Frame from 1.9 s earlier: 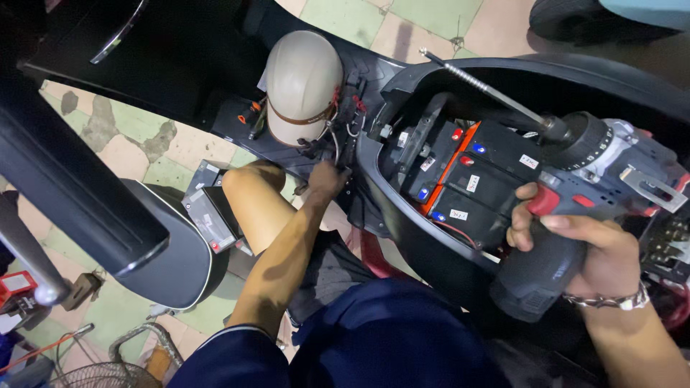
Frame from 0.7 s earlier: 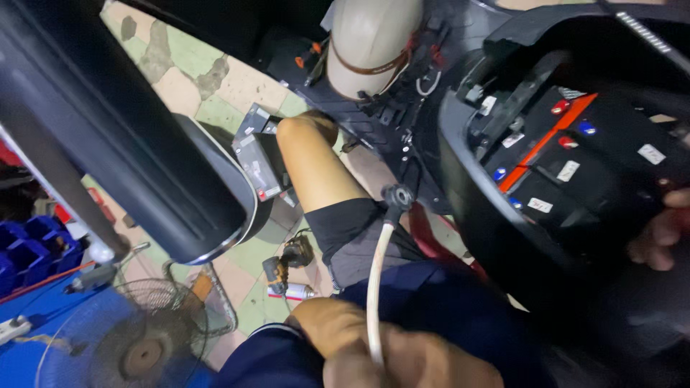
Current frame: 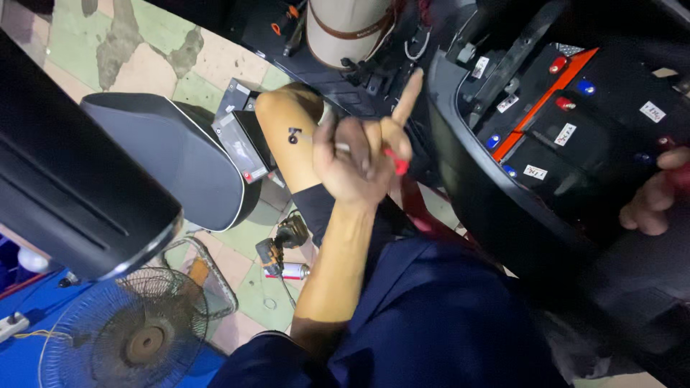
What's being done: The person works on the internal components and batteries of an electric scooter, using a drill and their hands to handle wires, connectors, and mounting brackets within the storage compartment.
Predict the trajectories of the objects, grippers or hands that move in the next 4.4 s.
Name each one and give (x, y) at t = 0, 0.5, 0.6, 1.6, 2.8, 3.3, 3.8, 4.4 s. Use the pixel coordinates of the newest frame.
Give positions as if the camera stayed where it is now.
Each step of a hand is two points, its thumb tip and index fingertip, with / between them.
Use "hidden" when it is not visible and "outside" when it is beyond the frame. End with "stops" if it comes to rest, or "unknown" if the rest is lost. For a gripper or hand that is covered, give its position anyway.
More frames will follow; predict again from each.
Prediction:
grey and red cordless drill: (553, 117) (451, 228) (428, 230) (585, 256) (656, 331) (629, 355) outside outside
short white jumper cable: (343, 147) (346, 106) (346, 105) (365, 64) (393, 109) (424, 89) (602, 26) (571, 16)
left hand: (329, 111)/(357, 166) (326, 78)/(352, 103) (328, 76)/(352, 100) (392, 82)/(371, 82) (493, 133)/(503, 126) (502, 139)/(493, 142) (595, 48)/(579, 80) (551, 51)/(558, 27)
right hand: (637, 179)/(611, 169) (433, 300)/(397, 249) (428, 299)/(387, 252) (507, 269)/(511, 245) (566, 322)/(596, 283) (585, 322)/(614, 287) (624, 327)/(647, 296) outside

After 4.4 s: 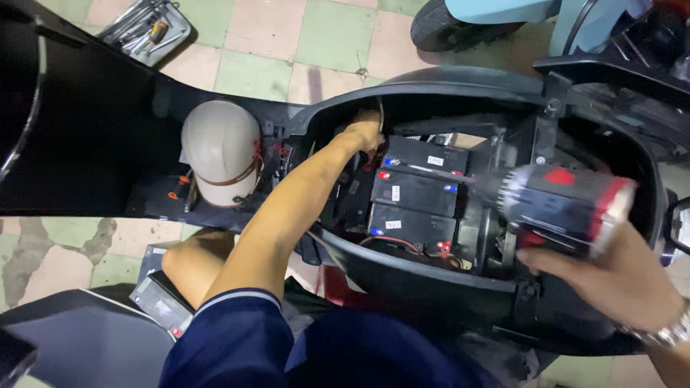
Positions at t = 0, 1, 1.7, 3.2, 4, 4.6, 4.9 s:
grey and red cordless drill: (561, 207) (437, 132) (445, 140) (435, 142) (421, 132) (409, 123) (390, 118)
left hand: (381, 140)/(378, 124) (386, 128)/(389, 101) (382, 129)/(388, 117) (383, 129)/(390, 109) (385, 130)/(388, 119) (383, 138)/(384, 130) (386, 141)/(385, 136)
right hand: (525, 255)/(535, 237) (436, 173)/(444, 175) (439, 180)/(449, 182) (435, 177)/(445, 178) (428, 170)/(453, 173) (422, 159)/(439, 151) (412, 146)/(424, 137)

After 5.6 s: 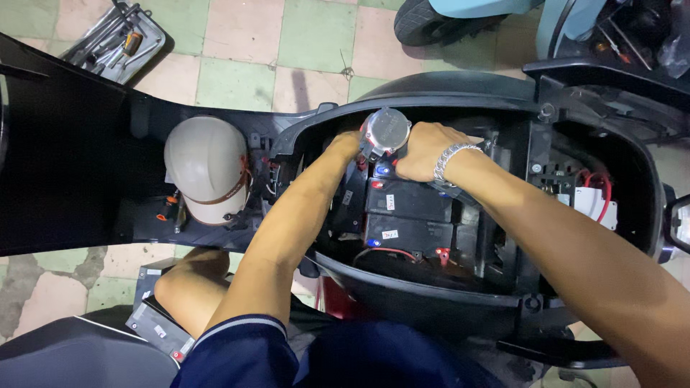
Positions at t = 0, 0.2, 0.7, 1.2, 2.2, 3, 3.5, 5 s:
grey and red cordless drill: (385, 135) (379, 136) (375, 140) (481, 148) (496, 145) (504, 236) (538, 314) (522, 331)
left hand: (373, 155)/(371, 148) (372, 157)/(370, 149) (371, 161)/(371, 152) (354, 173)/(353, 160) (358, 166)/(355, 157) (268, 229)/(260, 225) (275, 220)/(277, 223) (368, 219)/(369, 224)
right hand: (403, 169)/(421, 158) (400, 166)/(416, 153) (407, 161)/(415, 150) (467, 207)/(479, 210) (473, 189)/(475, 196) (456, 290)/(452, 277) (482, 334)/(477, 311) (473, 356)/(468, 325)

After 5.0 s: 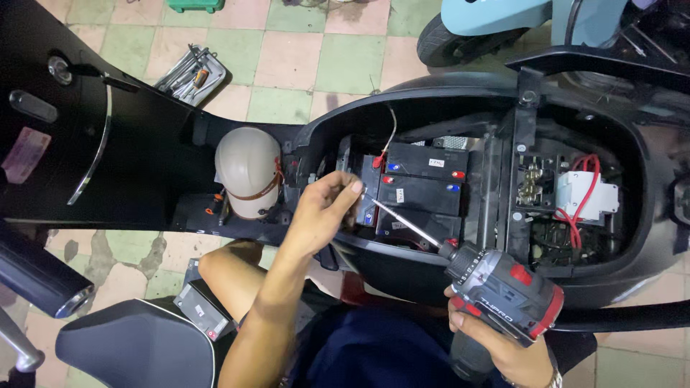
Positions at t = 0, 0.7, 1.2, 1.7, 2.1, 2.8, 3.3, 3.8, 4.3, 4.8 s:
grey and red cordless drill: (505, 293) (539, 291) (565, 224) (447, 145) (413, 135) (410, 132) (411, 129) (405, 128) (399, 124) (437, 223)
short white jumper cable: (392, 129) (390, 129) (370, 154) (371, 152) (373, 153) (374, 154) (373, 153) (373, 153) (374, 151) (363, 159)
left hand: (357, 186)/(361, 193) (387, 115)/(391, 119) (380, 167)/(382, 158) (383, 167)/(381, 160) (382, 168)/(382, 161) (381, 168)/(381, 160) (381, 167)/(380, 161) (382, 167)/(381, 160) (382, 163)/(383, 156) (274, 205)/(267, 206)
right hand: (457, 317)/(454, 290) (477, 306)/(473, 282) (508, 265)/(504, 249) (449, 193)/(468, 193) (417, 176)/(430, 174) (418, 170)/(432, 157) (423, 168)/(444, 162) (418, 162)/(435, 153) (425, 160)/(443, 153) (400, 259)/(401, 250)

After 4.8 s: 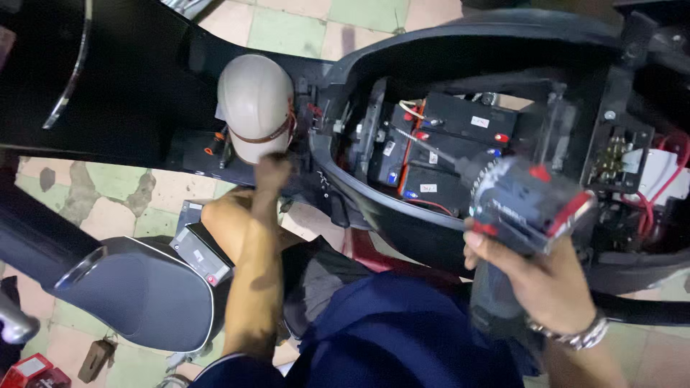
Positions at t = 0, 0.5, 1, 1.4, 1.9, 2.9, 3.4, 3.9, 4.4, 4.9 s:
grey and red cordless drill: (526, 205) (539, 232) (544, 231) (539, 230) (539, 229) (587, 247) outside outside (679, 285) (683, 284)
dark metal battery bracket: hidden hidden hidden hidden (260, 170) (275, 138) (453, 147) (442, 161) (442, 171) (444, 171)
red battery lead wire: (429, 203) (429, 203) (429, 203) (429, 203) (429, 203) (429, 203) (429, 203) (422, 210) (415, 216) (409, 223)
left hand: (291, 153)/(281, 152) (307, 157)/(273, 143) (258, 152)/(230, 160) (247, 158)/(239, 160) (316, 162)/(285, 151) (280, 206)/(296, 167) (471, 182)/(431, 178) (458, 194)/(424, 179) (458, 191)/(429, 182) (396, 216)/(394, 206)
right hand: (471, 242)/(470, 230) (485, 255)/(477, 238) (491, 255)/(482, 239) (484, 257)/(475, 239) (487, 251)/(479, 234) (528, 277)/(511, 256) (679, 313)/(627, 284) (672, 309)/(620, 282) (658, 328)/(605, 307) (663, 336)/(609, 311)

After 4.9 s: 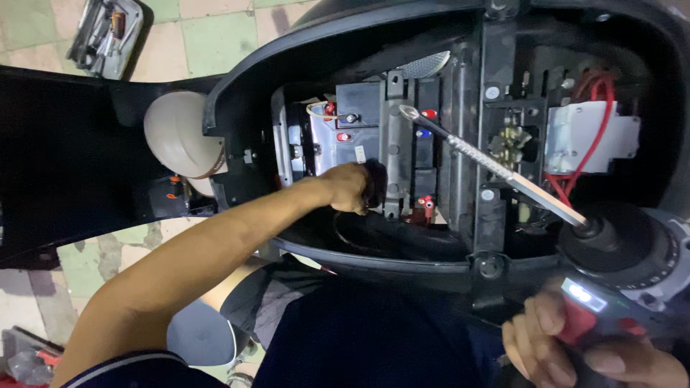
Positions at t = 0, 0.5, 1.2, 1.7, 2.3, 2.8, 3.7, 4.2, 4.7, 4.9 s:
grey and red cordless drill: (634, 282) (630, 284) (634, 282) (622, 271) (622, 264) (621, 262) (622, 257) (624, 272) (563, 273) (522, 269)
red battery lead wire: (377, 212) (387, 215) (394, 236) (417, 191) (414, 185) (416, 178) (419, 176) (400, 170) (343, 160) (343, 160)
left hand: (358, 212)/(358, 199) (379, 210)/(389, 193) (377, 224)/(387, 225) (420, 169)/(369, 140) (409, 177)/(362, 135) (410, 179)/(361, 127) (415, 175)/(369, 129) (389, 180)/(377, 161) (290, 182)/(285, 169) (222, 208)/(219, 199)
right hand: (598, 359)/(544, 322) (598, 360)/(542, 324) (604, 364)/(544, 324) (591, 354)/(534, 319) (587, 346)/(529, 309) (590, 349)/(530, 312) (593, 339)/(533, 303) (553, 340)/(510, 299) (471, 301)/(468, 262) (443, 295)/(442, 260)

